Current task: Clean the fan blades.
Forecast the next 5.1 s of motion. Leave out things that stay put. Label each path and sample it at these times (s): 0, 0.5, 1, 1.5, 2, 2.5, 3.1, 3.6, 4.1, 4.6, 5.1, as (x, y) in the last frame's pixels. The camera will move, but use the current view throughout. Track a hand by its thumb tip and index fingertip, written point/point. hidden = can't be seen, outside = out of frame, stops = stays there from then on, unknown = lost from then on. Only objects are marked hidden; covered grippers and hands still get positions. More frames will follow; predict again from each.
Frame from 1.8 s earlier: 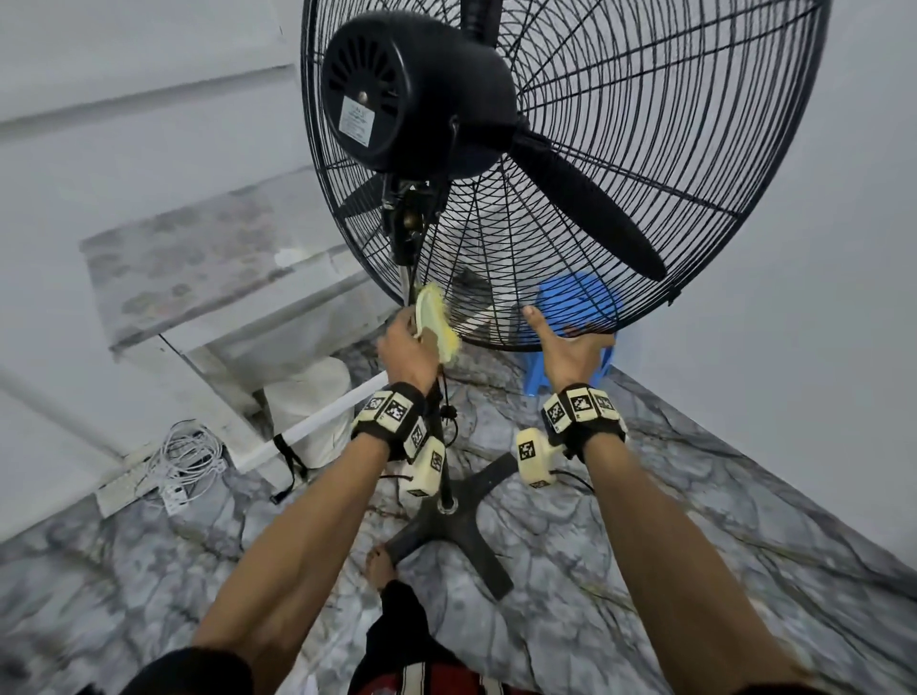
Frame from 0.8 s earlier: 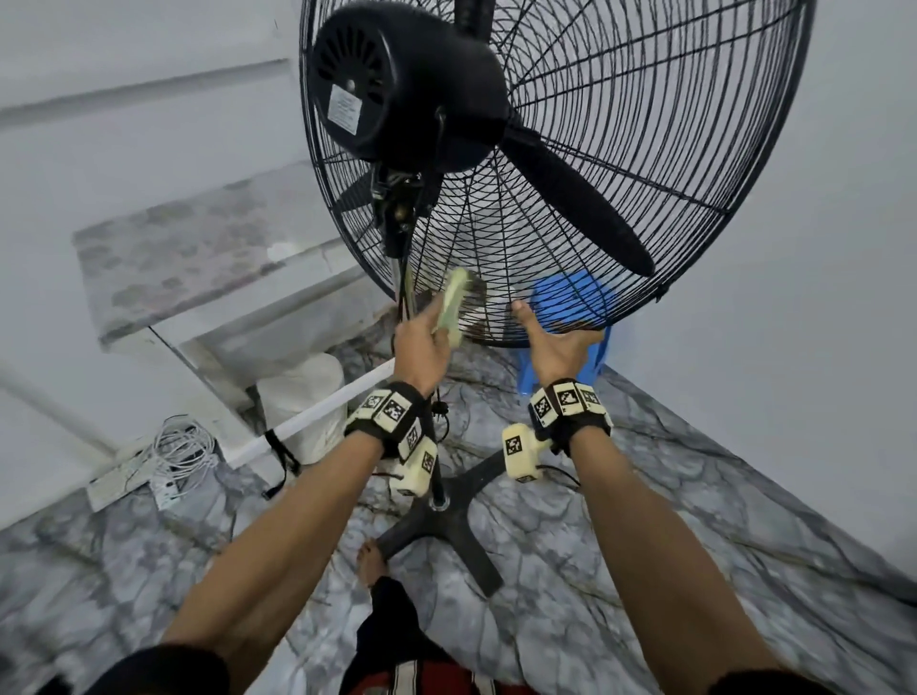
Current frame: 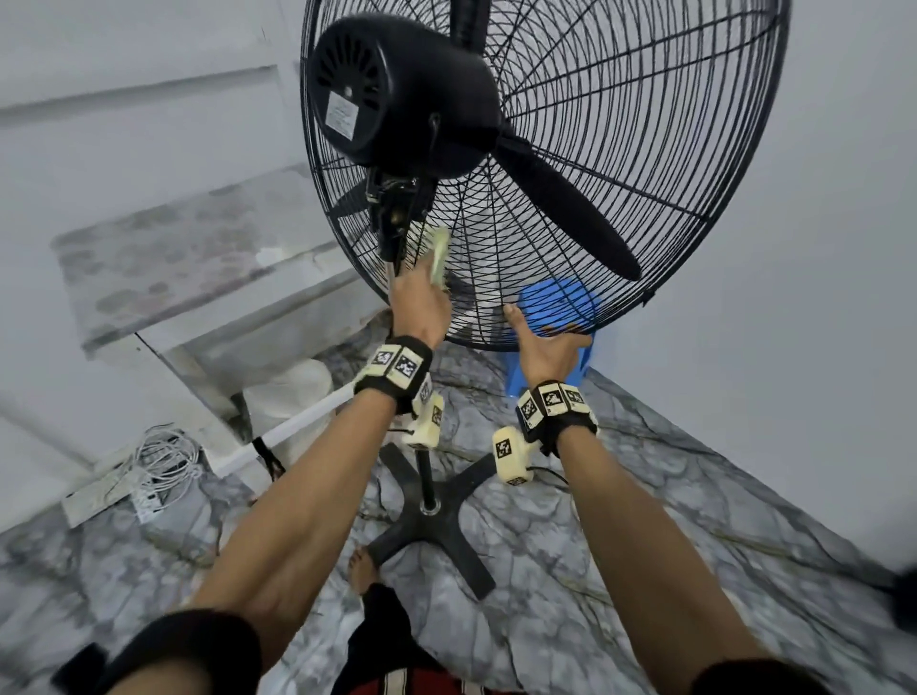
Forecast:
pale green scrub brush with yellow bristles: (438, 258) (446, 268) (432, 271) (418, 257) (441, 256) (448, 254) (444, 239) (431, 222) (433, 196) (459, 206) (438, 195)
left hand: (434, 289)/(430, 250) (434, 297)/(433, 256) (421, 288)/(415, 254) (414, 285)/(410, 249) (436, 282)/(433, 244) (437, 281)/(434, 239) (435, 266)/(434, 227) (416, 262)/(420, 220) (428, 248)/(430, 207) (443, 239)/(447, 192) (423, 250)/(430, 204)

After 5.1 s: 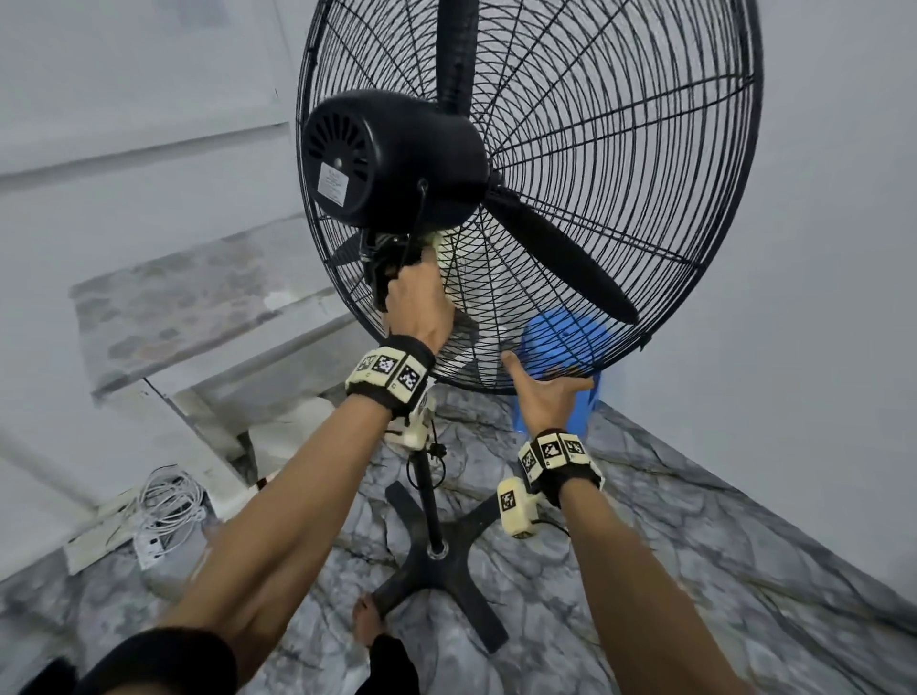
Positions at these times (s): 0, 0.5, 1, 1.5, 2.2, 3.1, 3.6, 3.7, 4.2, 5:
pale green scrub brush with yellow bristles: (437, 245) (455, 271) (450, 283) (456, 299) (460, 312) (452, 359) (471, 394) (476, 395) (521, 418) (488, 403)
left hand: (423, 298)/(430, 253) (441, 284)/(441, 239) (430, 278)/(429, 238) (441, 301)/(432, 257) (445, 317)/(434, 274) (434, 370)/(425, 334) (460, 415)/(451, 401) (462, 420)/(460, 407) (461, 378)/(470, 384) (450, 348)/(469, 361)
right hand: (506, 347)/(574, 375) (513, 347)/(592, 382) (511, 351)/(590, 379) (511, 348)/(582, 376) (508, 348)/(568, 373) (504, 349)/(581, 375) (479, 399)/(475, 425) (472, 402)/(468, 420) (511, 436)/(523, 442) (491, 428)/(488, 430)

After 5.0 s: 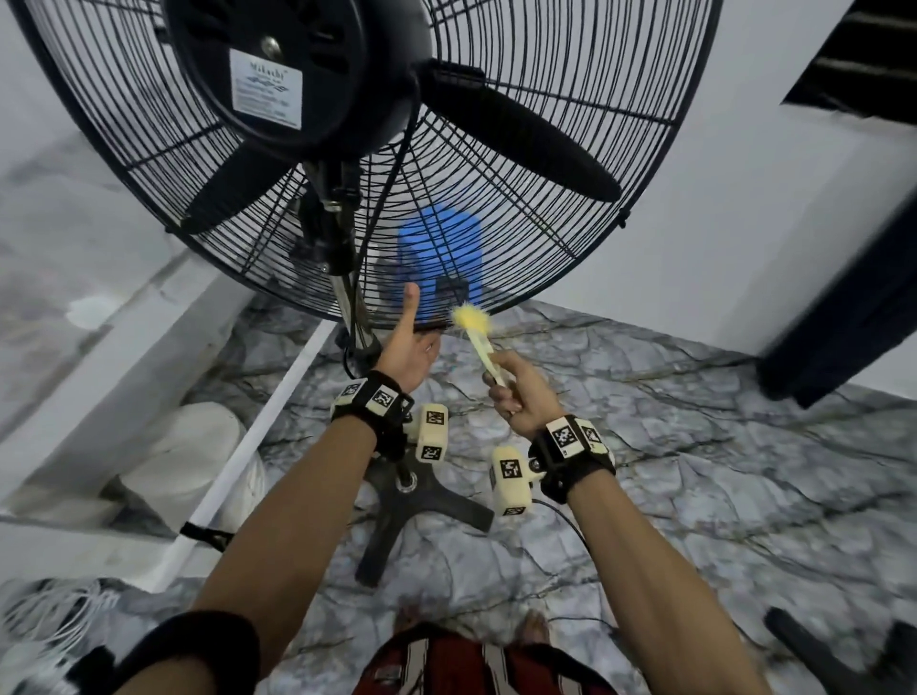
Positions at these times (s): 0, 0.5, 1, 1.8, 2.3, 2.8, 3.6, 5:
pale green scrub brush with yellow bristles: (477, 338) (456, 343) (476, 323) (452, 161) (442, 159) (399, 183) (458, 129) (466, 169)
left hand: (414, 294)/(427, 300) (434, 295)/(451, 318) (413, 279)/(441, 298) (398, 259)/(434, 279) (399, 247)/(445, 268) (409, 250)/(441, 270) (412, 254)/(445, 284) (390, 257)/(447, 273)
right hand: (493, 362)/(488, 365) (480, 368)/(480, 367) (486, 316)/(497, 319) (461, 190)/(475, 164) (461, 199)/(447, 147) (423, 229)/(403, 187) (457, 201)/(418, 169) (476, 251)/(464, 171)

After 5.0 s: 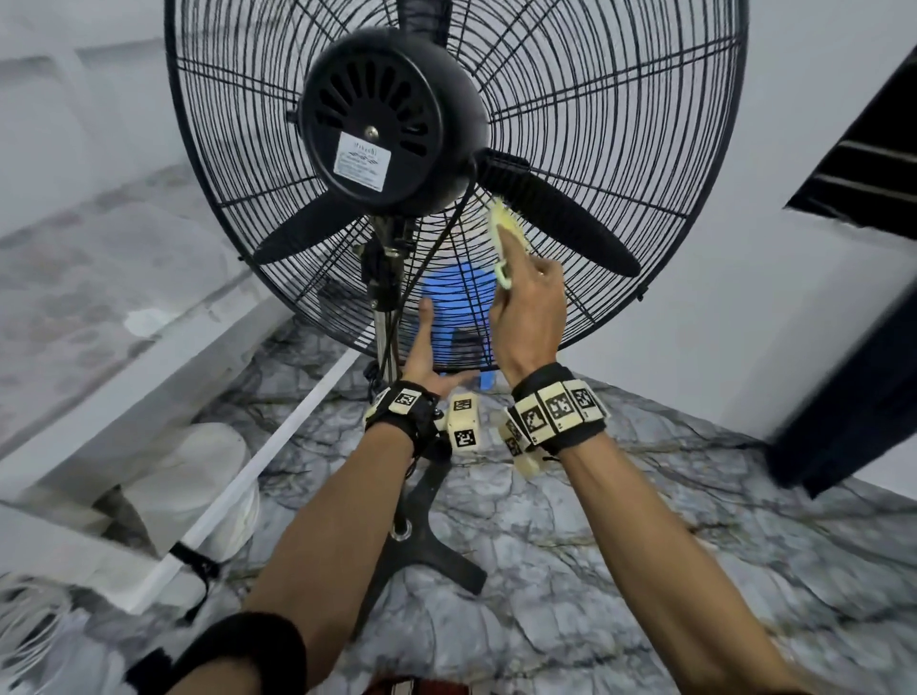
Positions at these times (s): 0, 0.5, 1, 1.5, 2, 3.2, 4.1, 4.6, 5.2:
pale green scrub brush with yellow bristles: (506, 234) (465, 262) (497, 267) (524, 273) (532, 282) (532, 282) (540, 304) (488, 338) (528, 342)
left hand: (428, 299)/(475, 320) (439, 302)/(478, 331) (444, 299)/(468, 327) (438, 307)/(456, 332) (434, 305)/(466, 323) (470, 327)/(459, 360) (469, 325)/(460, 357) (471, 329)/(469, 363) (472, 327)/(463, 353)
right hand: (506, 301)/(504, 235) (471, 295)/(463, 251) (508, 302)/(504, 258) (526, 323)/(527, 266) (532, 343)/(536, 278) (538, 335)/(538, 280) (546, 368)/(543, 304) (503, 391)/(492, 336) (534, 381)/(534, 341)

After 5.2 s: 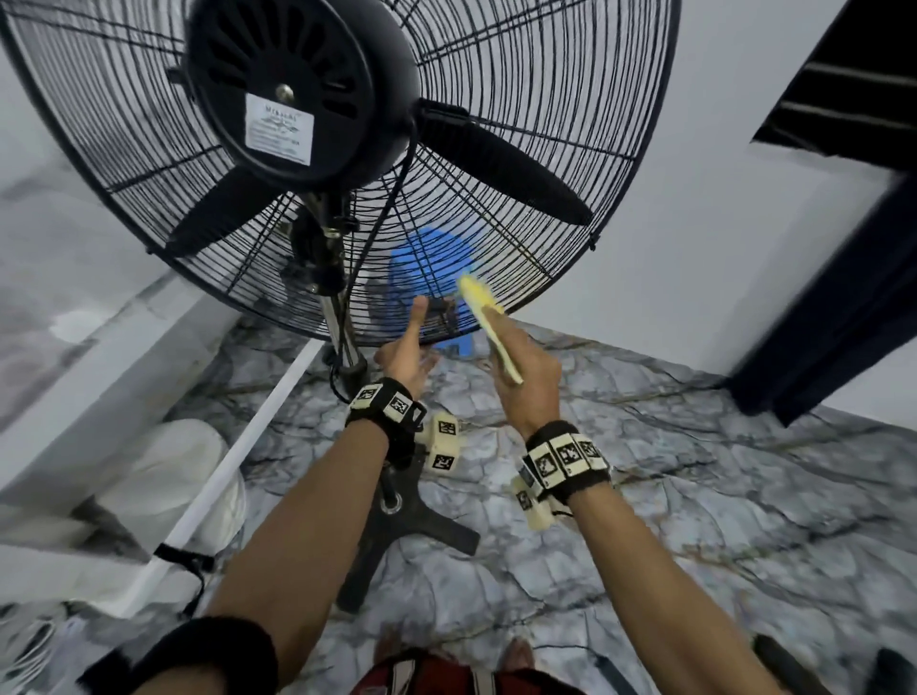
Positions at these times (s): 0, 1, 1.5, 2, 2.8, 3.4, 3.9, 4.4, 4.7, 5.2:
pale green scrub brush with yellow bristles: (484, 312) (476, 320) (456, 342) (577, 318) (486, 335) (504, 210) (446, 164) (495, 219) (510, 237) (560, 259)
left hand: (426, 301)/(424, 327) (427, 301)/(436, 336) (428, 300)/(443, 327) (429, 307)/(437, 325) (430, 303)/(427, 330) (450, 258)/(500, 257) (446, 246)/(488, 267) (439, 252)/(478, 280) (470, 236)/(485, 266) (472, 252)/(487, 275)
right hand: (495, 353)/(490, 311) (483, 353)/(475, 325) (484, 369)/(462, 344) (592, 337)/(605, 338) (509, 329)/(515, 326) (511, 237)/(500, 175) (449, 169)/(428, 124) (483, 183)/(474, 167) (523, 233)/(503, 208) (578, 265)/(567, 241)

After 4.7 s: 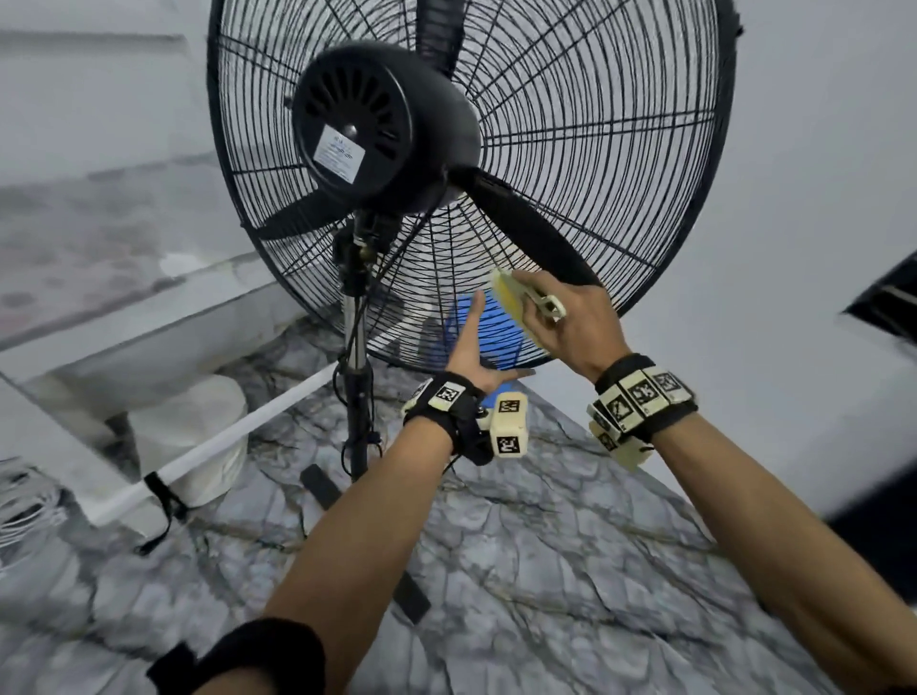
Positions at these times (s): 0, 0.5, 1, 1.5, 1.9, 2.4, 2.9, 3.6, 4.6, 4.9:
pale green scrub brush with yellow bristles: (516, 299) (556, 335) (537, 342) (592, 392) (575, 384) (578, 369) (495, 179) (472, 224) (482, 222) (487, 216)
left hand: (494, 294)/(508, 329) (494, 309)/(509, 338) (482, 302)/(523, 332) (486, 302)/(519, 338) (482, 309)/(507, 346) (487, 305)/(495, 347) (483, 307)/(495, 336) (464, 289)/(483, 312) (447, 282)/(480, 306) (456, 287)/(487, 317)
right hand: (528, 300)/(517, 274) (572, 346)/(567, 321) (551, 365)/(546, 336) (629, 389)/(636, 382) (606, 389)/(619, 391) (602, 370)/(626, 361) (501, 200)/(503, 165) (492, 261)/(475, 218) (471, 250)/(454, 227) (493, 244)/(472, 220)

